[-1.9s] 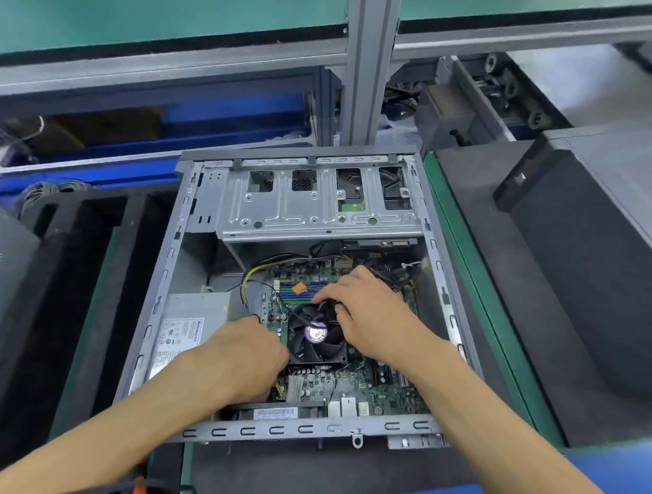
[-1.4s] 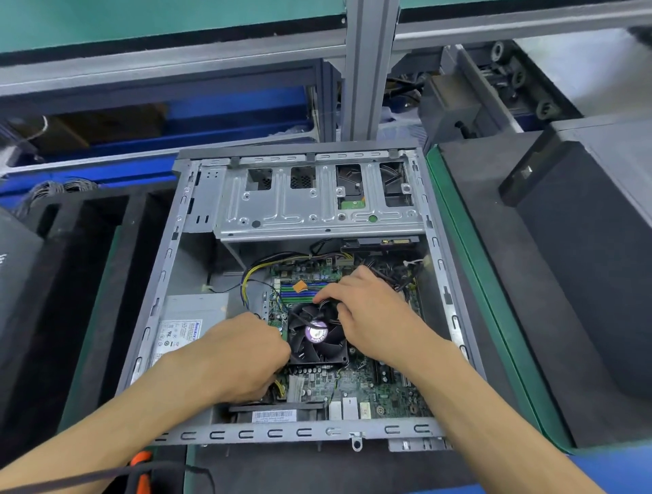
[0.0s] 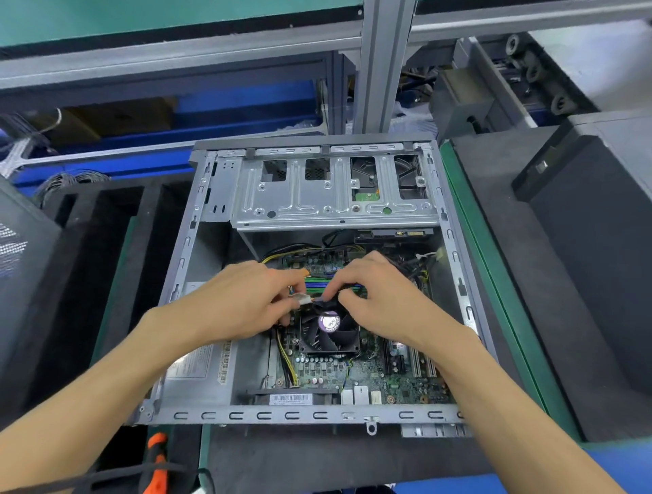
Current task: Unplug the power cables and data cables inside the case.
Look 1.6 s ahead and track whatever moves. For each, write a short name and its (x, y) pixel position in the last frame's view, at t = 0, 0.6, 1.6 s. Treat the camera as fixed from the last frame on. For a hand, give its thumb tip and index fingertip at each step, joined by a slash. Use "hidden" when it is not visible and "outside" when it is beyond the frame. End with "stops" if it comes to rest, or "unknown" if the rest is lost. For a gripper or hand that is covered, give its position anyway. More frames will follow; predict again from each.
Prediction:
yellow and black CPU power cable: (285, 360) (279, 316) hidden
left hand: (306, 298)/(304, 297) (302, 365)/(312, 372) unknown
right hand: (339, 289)/(318, 298) (321, 302)/(322, 307) (324, 303)/(325, 311)

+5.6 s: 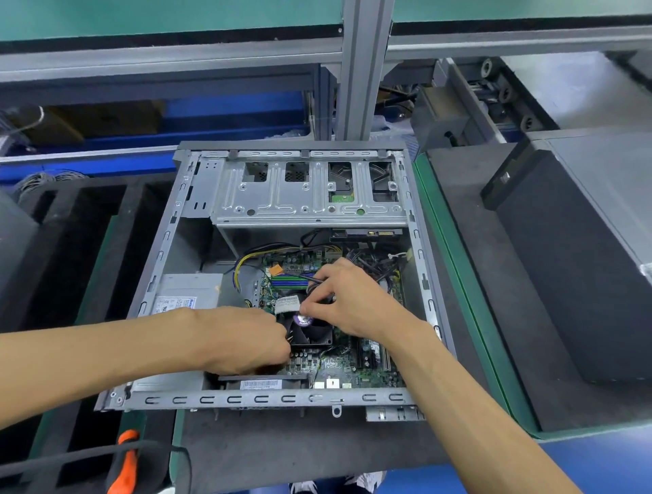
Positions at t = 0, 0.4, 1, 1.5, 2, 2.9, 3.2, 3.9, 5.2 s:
black cable with white label: (287, 304) (287, 305) (288, 304) (296, 301) stops
yellow and black CPU power cable: hidden hidden (265, 362) (234, 310) (266, 320) (266, 327) stops
multicolored motherboard power cable: (258, 254) (258, 254) (258, 254) (258, 254) (258, 254) (258, 254) (258, 254) (258, 254) (283, 249)
black case fan cable: hidden hidden (271, 346) (255, 348) stops
right hand: (297, 307)/(298, 308) (298, 307)/(297, 310) (297, 305)/(298, 312) (303, 304)/(323, 309) (302, 297)/(328, 303) (306, 303)/(325, 305) stops

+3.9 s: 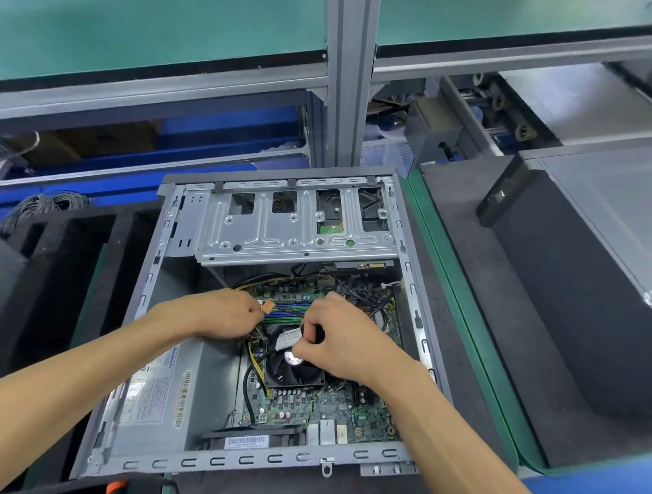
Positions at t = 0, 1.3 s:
left hand: (265, 310)/(245, 327) (260, 294)/(257, 266)

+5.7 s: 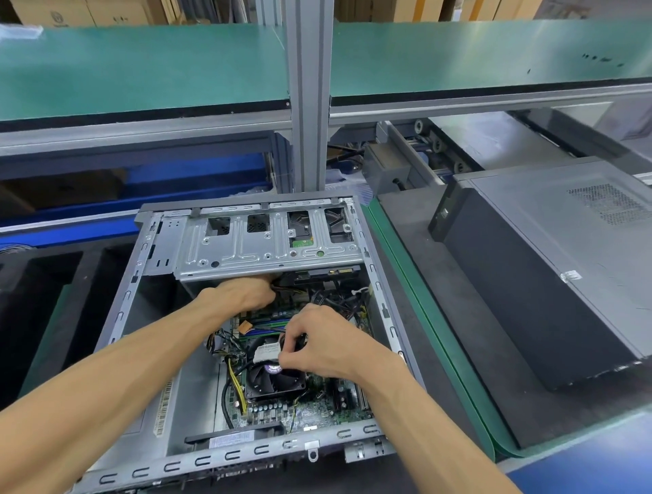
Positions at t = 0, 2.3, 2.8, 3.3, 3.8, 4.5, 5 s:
black cable with orange connector: (273, 329) (319, 331) (319, 331) (319, 331) (319, 331) (330, 304) (345, 360)
black cable with white label: (267, 352) (267, 371) stops
multicolored motherboard power cable: (278, 287) (283, 303) (280, 301) (285, 305) (245, 315) (230, 295) (230, 295)
left hand: (263, 292)/(267, 288) (276, 304)/(266, 304) (277, 298)/(265, 293) (281, 311)/(269, 303) (214, 315)/(271, 290) (295, 338)/(316, 319) (304, 330)/(321, 329)
right hand: (281, 355)/(289, 362) (359, 248)/(373, 242) stops

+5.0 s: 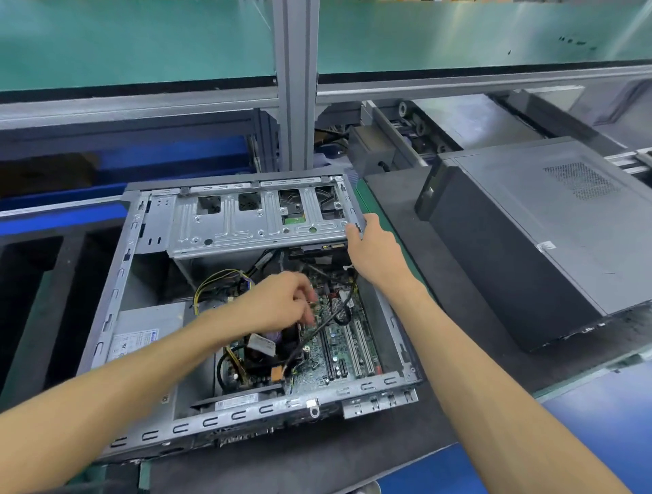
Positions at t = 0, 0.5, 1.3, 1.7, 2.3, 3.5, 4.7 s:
black SATA data cable: (265, 261) (310, 262) (313, 268) (310, 267) (310, 261) (321, 263) (337, 274)
left hand: (299, 304)/(316, 302) (326, 275)/(317, 278) (325, 284)/(314, 292) (322, 284)/(309, 297) (313, 281)/(311, 288) (346, 295)/(334, 293) (346, 264)/(322, 285)

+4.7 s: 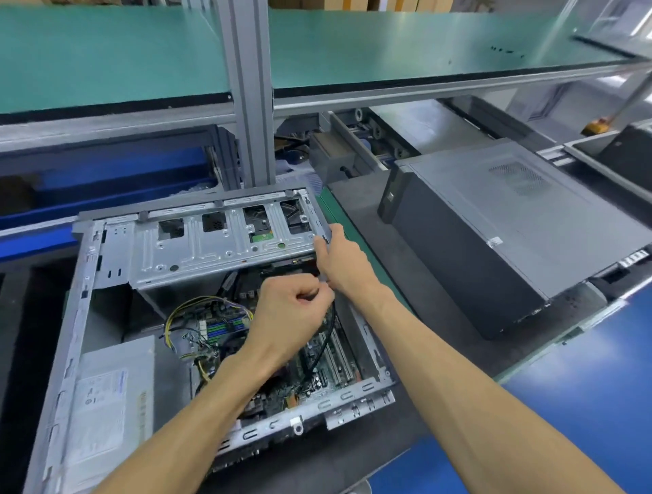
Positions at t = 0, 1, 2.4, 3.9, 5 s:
black SATA data cable: (309, 292) (202, 288) outside hidden hidden
left hand: (317, 279)/(295, 304) (213, 196)/(202, 241) outside (314, 295)/(317, 288) (341, 298)/(343, 322)
right hand: (319, 238)/(328, 234) (316, 217)/(322, 211) outside (334, 239)/(342, 221) (340, 252)/(326, 269)

